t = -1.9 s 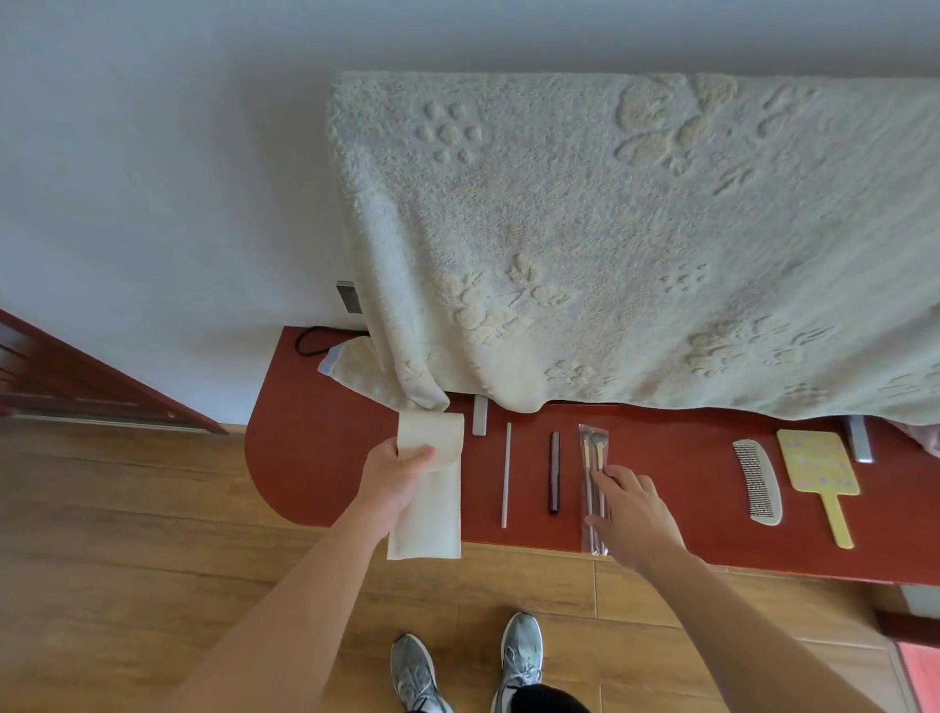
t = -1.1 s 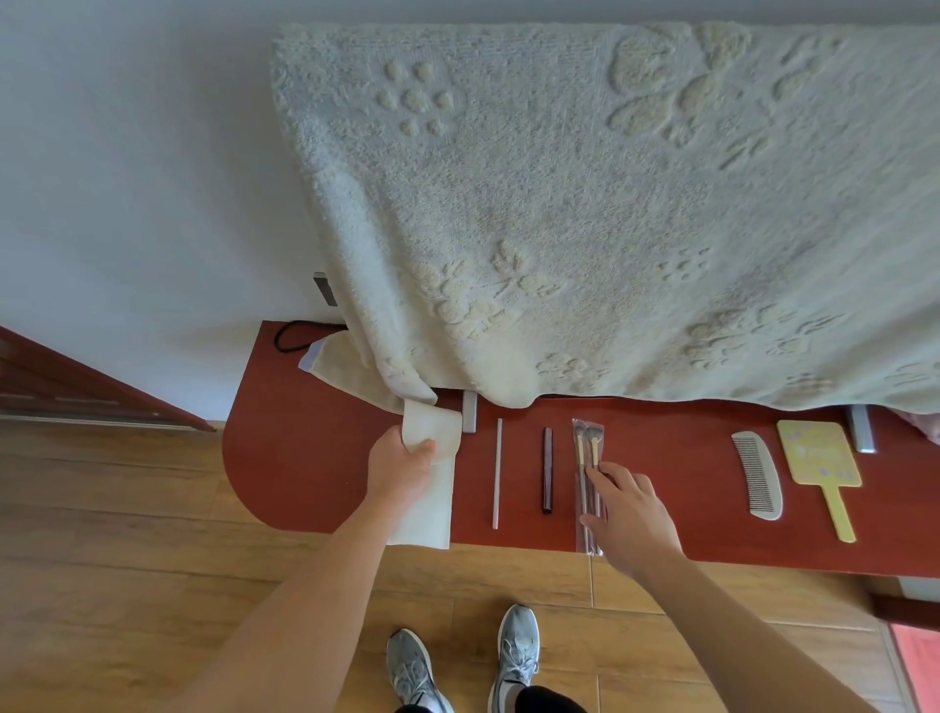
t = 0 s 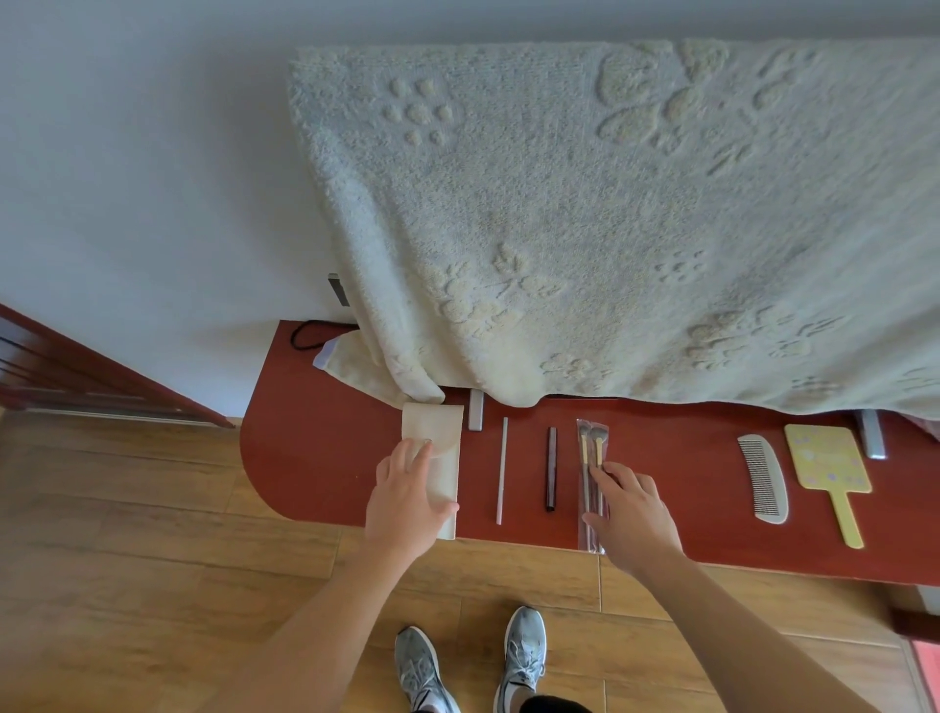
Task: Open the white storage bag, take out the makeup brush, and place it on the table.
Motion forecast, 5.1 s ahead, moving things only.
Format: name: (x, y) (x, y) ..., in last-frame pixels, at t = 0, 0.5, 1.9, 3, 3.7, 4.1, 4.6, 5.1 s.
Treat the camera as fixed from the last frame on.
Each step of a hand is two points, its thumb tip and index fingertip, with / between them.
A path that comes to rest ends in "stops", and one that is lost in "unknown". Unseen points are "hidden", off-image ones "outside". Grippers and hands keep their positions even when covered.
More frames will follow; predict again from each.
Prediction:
thin white makeup pencil: (502, 470) (502, 470) (502, 470) (491, 465) (459, 492) (447, 513) (429, 489) (418, 489)
small white pencil cap: (505, 428) (505, 428) (505, 428) (504, 415) (471, 432) (511, 393) (483, 415) (474, 470)
left hand: (458, 496)/(428, 436) (458, 497)/(428, 436) (483, 468)/(476, 456) (494, 465)/(494, 467) (466, 481)/(464, 499) (452, 503)/(442, 530) (432, 480)/(432, 501) (421, 480)/(425, 490)
right hand: (585, 506)/(594, 460) (584, 503)/(592, 457) (548, 455)/(562, 425) (516, 419)/(519, 402) (468, 425)/(476, 447) (506, 383)/(500, 408) (481, 413)/(479, 436) (473, 465)/(471, 476)

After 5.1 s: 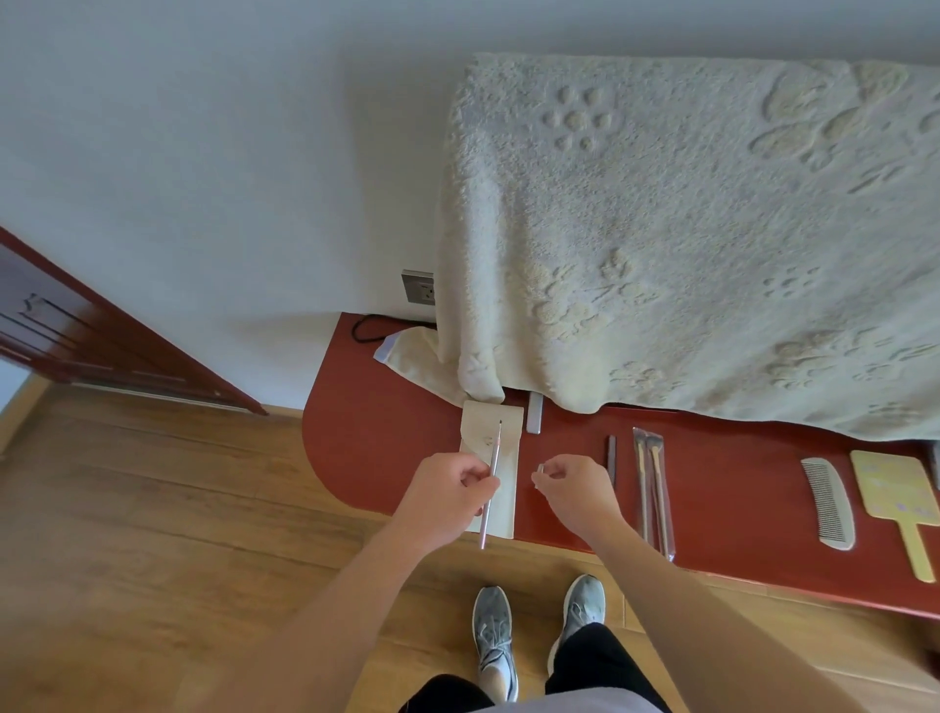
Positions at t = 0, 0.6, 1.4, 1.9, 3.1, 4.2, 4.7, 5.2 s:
thin white makeup pencil: (491, 485) (486, 488) (499, 482) (563, 482) (578, 479) (616, 489) stops
small white pencil cap: (539, 472) (534, 488) (534, 492) hidden hidden hidden hidden hidden
dark makeup pen: (611, 465) (611, 465) (611, 465) (611, 465) (611, 465) (645, 474) (618, 483) (587, 488)
small dark pen cap: (611, 445) (611, 445) (611, 445) (611, 445) (611, 445) (647, 440) (623, 438) (599, 438)
left hand: (494, 477)/(498, 487) (489, 480)/(493, 489) (501, 473)/(504, 482) (571, 467)/(568, 474) (586, 463)/(576, 467) (648, 469)/(649, 465) (618, 478)/(624, 475) (587, 478)/(592, 485)
right hand: (538, 467)/(535, 477) (535, 492)/(531, 482) (540, 494)/(545, 468) (603, 492)/(603, 474) (695, 493)/(697, 462) (677, 447)/(674, 420) (627, 439)/(624, 427) (600, 438)/(598, 429)

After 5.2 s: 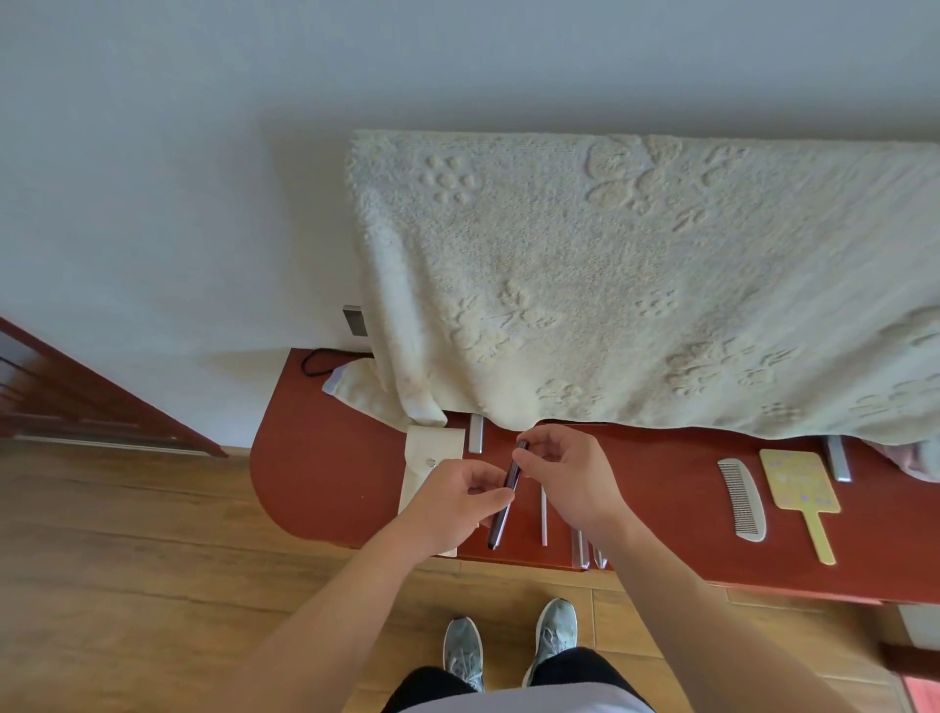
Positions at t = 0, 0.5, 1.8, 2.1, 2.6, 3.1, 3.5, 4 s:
dark makeup pen: (505, 497) (484, 487) (458, 497) (442, 481) (441, 482) (440, 477) (444, 476) (456, 480)
small dark pen cap: (520, 451) (496, 447) (497, 451) (487, 465) (476, 468) (477, 465) (477, 465) (478, 473)
left hand: (510, 489)/(515, 495) (487, 477)/(491, 483) (458, 490)/(466, 493) (446, 472)/(446, 474) (445, 467)/(444, 467) (445, 463)/(442, 464) (449, 461)/(446, 460) (460, 465)/(461, 465)
right hand: (517, 451)/(516, 442) (499, 439)/(497, 435) (508, 440)/(501, 437) (491, 452)/(495, 445) (476, 462)/(484, 460) (479, 466)/(489, 460) (479, 467)/(489, 462) (495, 461)/(508, 454)

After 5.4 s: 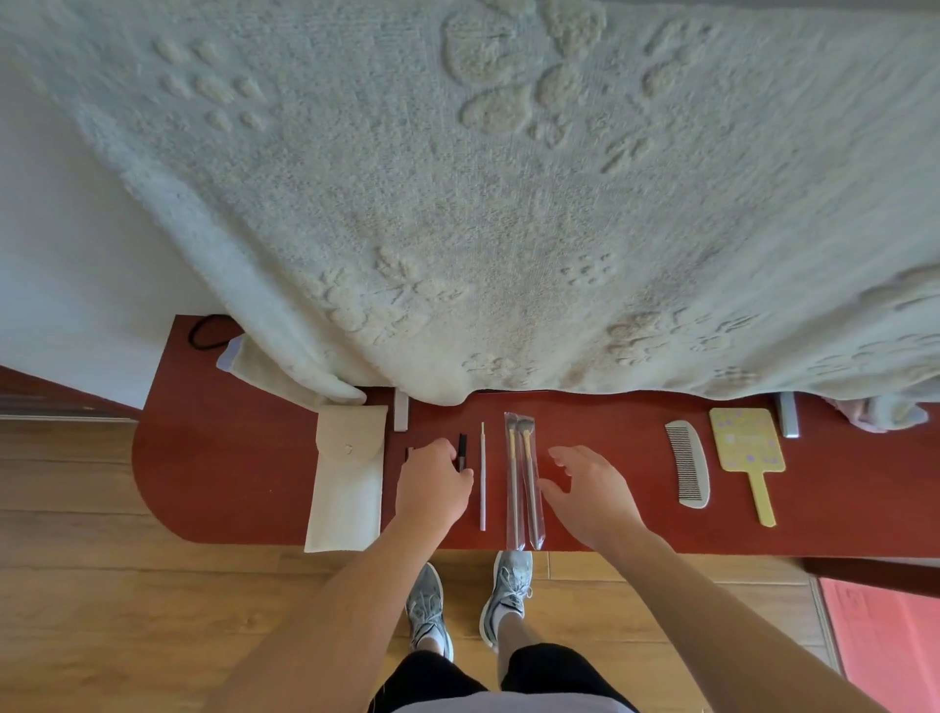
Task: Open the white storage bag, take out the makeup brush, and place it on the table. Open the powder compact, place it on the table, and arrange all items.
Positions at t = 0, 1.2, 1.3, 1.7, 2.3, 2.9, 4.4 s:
left hand: (468, 461)/(456, 451) (450, 445)/(443, 418) (443, 448)/(439, 414) (450, 453)/(443, 411) (474, 493)/(458, 474) (647, 636)/(627, 563) outside
right hand: (544, 469)/(550, 441) (529, 457)/(550, 425) (530, 457)/(554, 422) (559, 462)/(579, 438) (673, 561)/(671, 540) outside outside

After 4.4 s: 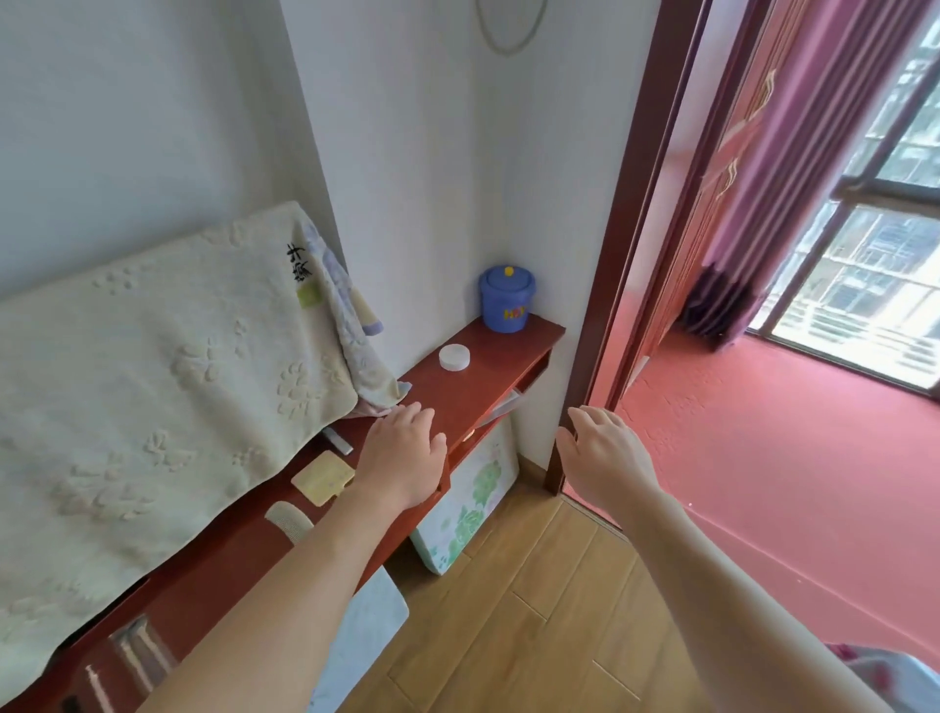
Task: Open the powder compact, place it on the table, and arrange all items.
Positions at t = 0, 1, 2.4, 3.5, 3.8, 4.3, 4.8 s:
left hand: (440, 428)/(430, 402) (441, 347)/(431, 335) (434, 338)/(418, 338) (460, 369)/(435, 363) stops
right hand: (570, 427)/(575, 430) (539, 332)/(540, 338) (472, 313)/(463, 304) (464, 359)/(441, 341) stops

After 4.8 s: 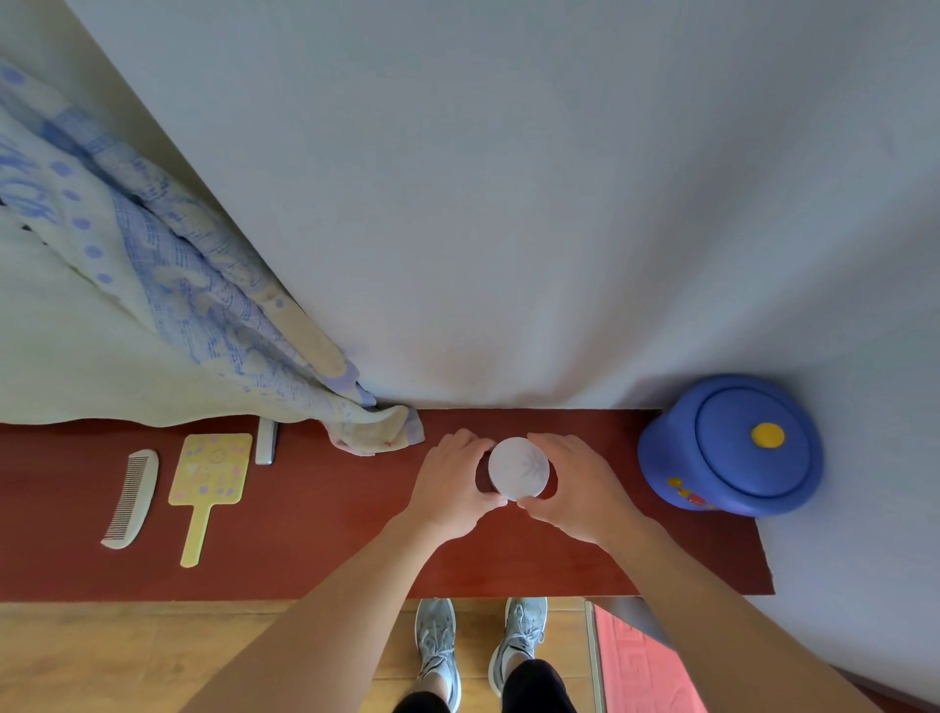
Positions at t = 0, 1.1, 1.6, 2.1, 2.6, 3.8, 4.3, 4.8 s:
left hand: (509, 494)/(493, 441) (504, 493)/(498, 443) (502, 492)/(499, 442) (502, 492)/(498, 441) (489, 489)/(477, 433) (420, 431)/(410, 401) (417, 453)/(403, 406) (384, 643)/(368, 589)
right hand: (519, 496)/(526, 431) (520, 421)/(534, 439) (525, 410)/(534, 434) (528, 417)/(537, 437) (533, 428)/(547, 415) (544, 455)/(575, 416) (616, 506)/(633, 436) (641, 626)/(636, 552)

